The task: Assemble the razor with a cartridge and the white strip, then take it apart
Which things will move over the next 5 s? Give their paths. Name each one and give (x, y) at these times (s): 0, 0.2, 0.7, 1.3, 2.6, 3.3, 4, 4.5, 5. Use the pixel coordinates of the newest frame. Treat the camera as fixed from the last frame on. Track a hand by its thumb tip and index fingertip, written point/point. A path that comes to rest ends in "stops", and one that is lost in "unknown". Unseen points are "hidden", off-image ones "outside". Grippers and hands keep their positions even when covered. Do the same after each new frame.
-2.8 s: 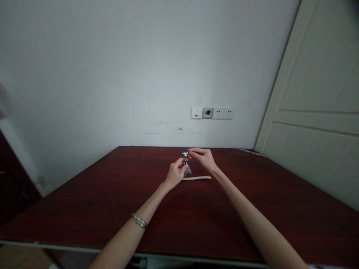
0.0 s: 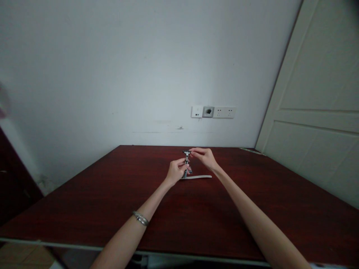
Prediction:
silver and black razor handle: (186, 165) (186, 165) (187, 165) (187, 165) (179, 162) (181, 165) (180, 166) stops
razor head cartridge with green strip: (187, 152) (187, 151) (187, 151) (187, 151) (179, 148) (181, 157) (179, 160) stops
dark teal razor cartridge: hidden hidden hidden hidden (174, 169) (174, 169) (174, 168) (174, 168) (174, 161)
left hand: (189, 165)/(190, 162) (189, 165)/(190, 162) (190, 165)/(191, 162) (190, 165)/(190, 163) (181, 157)/(182, 153) (171, 167)/(170, 165) (170, 168)/(172, 169) (172, 168)/(173, 169) (172, 162)/(173, 163)
right hand: (192, 153)/(189, 153) (192, 153)/(189, 151) (192, 152)/(189, 152) (193, 153)/(190, 153) (179, 168)/(181, 174) (179, 170)/(182, 170) (177, 172)/(179, 170) (177, 173)/(179, 170) (184, 160)/(184, 160)

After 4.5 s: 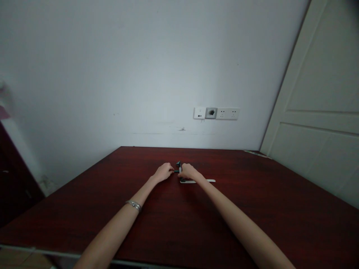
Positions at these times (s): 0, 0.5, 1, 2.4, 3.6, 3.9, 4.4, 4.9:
dark teal razor cartridge: (176, 171) (176, 164) (189, 166) (190, 173) stops
long white strip: (195, 182) (195, 182) (195, 182) (195, 182) (198, 181) (199, 181) (224, 170) (246, 177)
left hand: (173, 171)/(175, 172) (174, 165)/(174, 166) (186, 167)/(186, 168) (181, 168)/(181, 167) (181, 173)/(176, 178) (180, 173)/(175, 178) (183, 171)/(179, 176) (184, 173)/(180, 174)
right hand: (179, 177)/(181, 173) (186, 163)/(186, 164) (193, 167)/(191, 167) (194, 173)/(193, 173) (205, 180)/(202, 181) (205, 181)/(204, 182) (227, 175)/(227, 175) (247, 180)/(248, 181)

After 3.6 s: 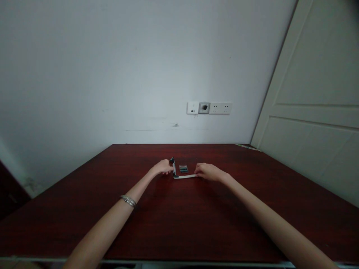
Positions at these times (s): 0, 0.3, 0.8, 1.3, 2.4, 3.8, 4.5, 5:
silver and black razor handle: (174, 168) (174, 168) (175, 167) (176, 166) (203, 160) (240, 164) (239, 163) (241, 168)
razor head cartridge with green strip: (172, 160) (172, 160) (173, 159) (174, 158) (206, 148) (237, 159) stops
small clear cartridge case: (183, 169) (183, 169) (183, 169) (183, 169) hidden (184, 168) (186, 168) (205, 172)
long white strip: (190, 176) (191, 176) (215, 164) (236, 170) stops
left hand: (174, 169)/(169, 174) (173, 169)/(169, 174) (176, 167)/(172, 172) (178, 169)/(174, 170) (203, 166)/(198, 165) (184, 174)/(184, 161) (185, 173)/(186, 164) (204, 180)/(205, 161)
right hand: (197, 175)/(195, 176) (198, 175)/(196, 176) (219, 168)/(219, 168) (238, 172)/(238, 173) (202, 160)/(202, 164) (240, 167)/(242, 169) (238, 163)/(239, 165) (210, 184)/(202, 168)

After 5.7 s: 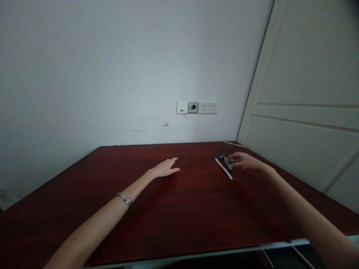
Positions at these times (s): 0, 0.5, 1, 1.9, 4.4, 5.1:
silver and black razor handle: (228, 164) (228, 164) (228, 164) (228, 164) hidden (210, 148)
razor head cartridge with green strip: (222, 156) (222, 156) (222, 156) (222, 156) hidden (208, 137)
left hand: (180, 170)/(178, 159) (166, 166)/(165, 160) (161, 164)/(159, 159) (158, 165)/(157, 161) (167, 162)/(169, 163) (179, 158)/(179, 160)
right hand: (231, 165)/(227, 160) (236, 167)/(231, 160) (233, 164)/(226, 150) (180, 168)/(179, 161) unknown

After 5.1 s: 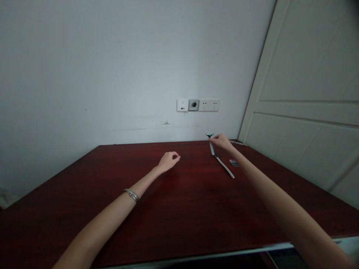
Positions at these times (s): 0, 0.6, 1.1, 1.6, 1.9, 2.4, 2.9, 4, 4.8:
silver and black razor handle: (211, 146) (183, 148) (165, 153) (150, 167) (152, 167) (153, 167) (156, 167) (160, 168) (158, 171)
razor head cartridge with green strip: (210, 134) (183, 134) (167, 143) (151, 160) (153, 160) (154, 160) (157, 160) (162, 161) (161, 161)
small clear cartridge case: (234, 163) (234, 163) (234, 162) (235, 162) (235, 162) (234, 162) (200, 155) (171, 167) (170, 168)
left hand: (180, 157)/(180, 159) (187, 150)/(182, 153) (167, 154)/(163, 160) (152, 168)/(148, 172) (154, 169)/(150, 172) (155, 168)/(150, 171) (159, 167)/(154, 170) (161, 167)/(158, 170) (147, 161)/(144, 167)
right hand: (209, 140)/(212, 144) (181, 140)/(183, 144) (204, 148)/(204, 148) (236, 167)/(232, 158) (236, 167)/(231, 159) (236, 166)/(233, 160) (202, 159)/(200, 150) (172, 172)/(170, 162) (217, 162)/(221, 165)

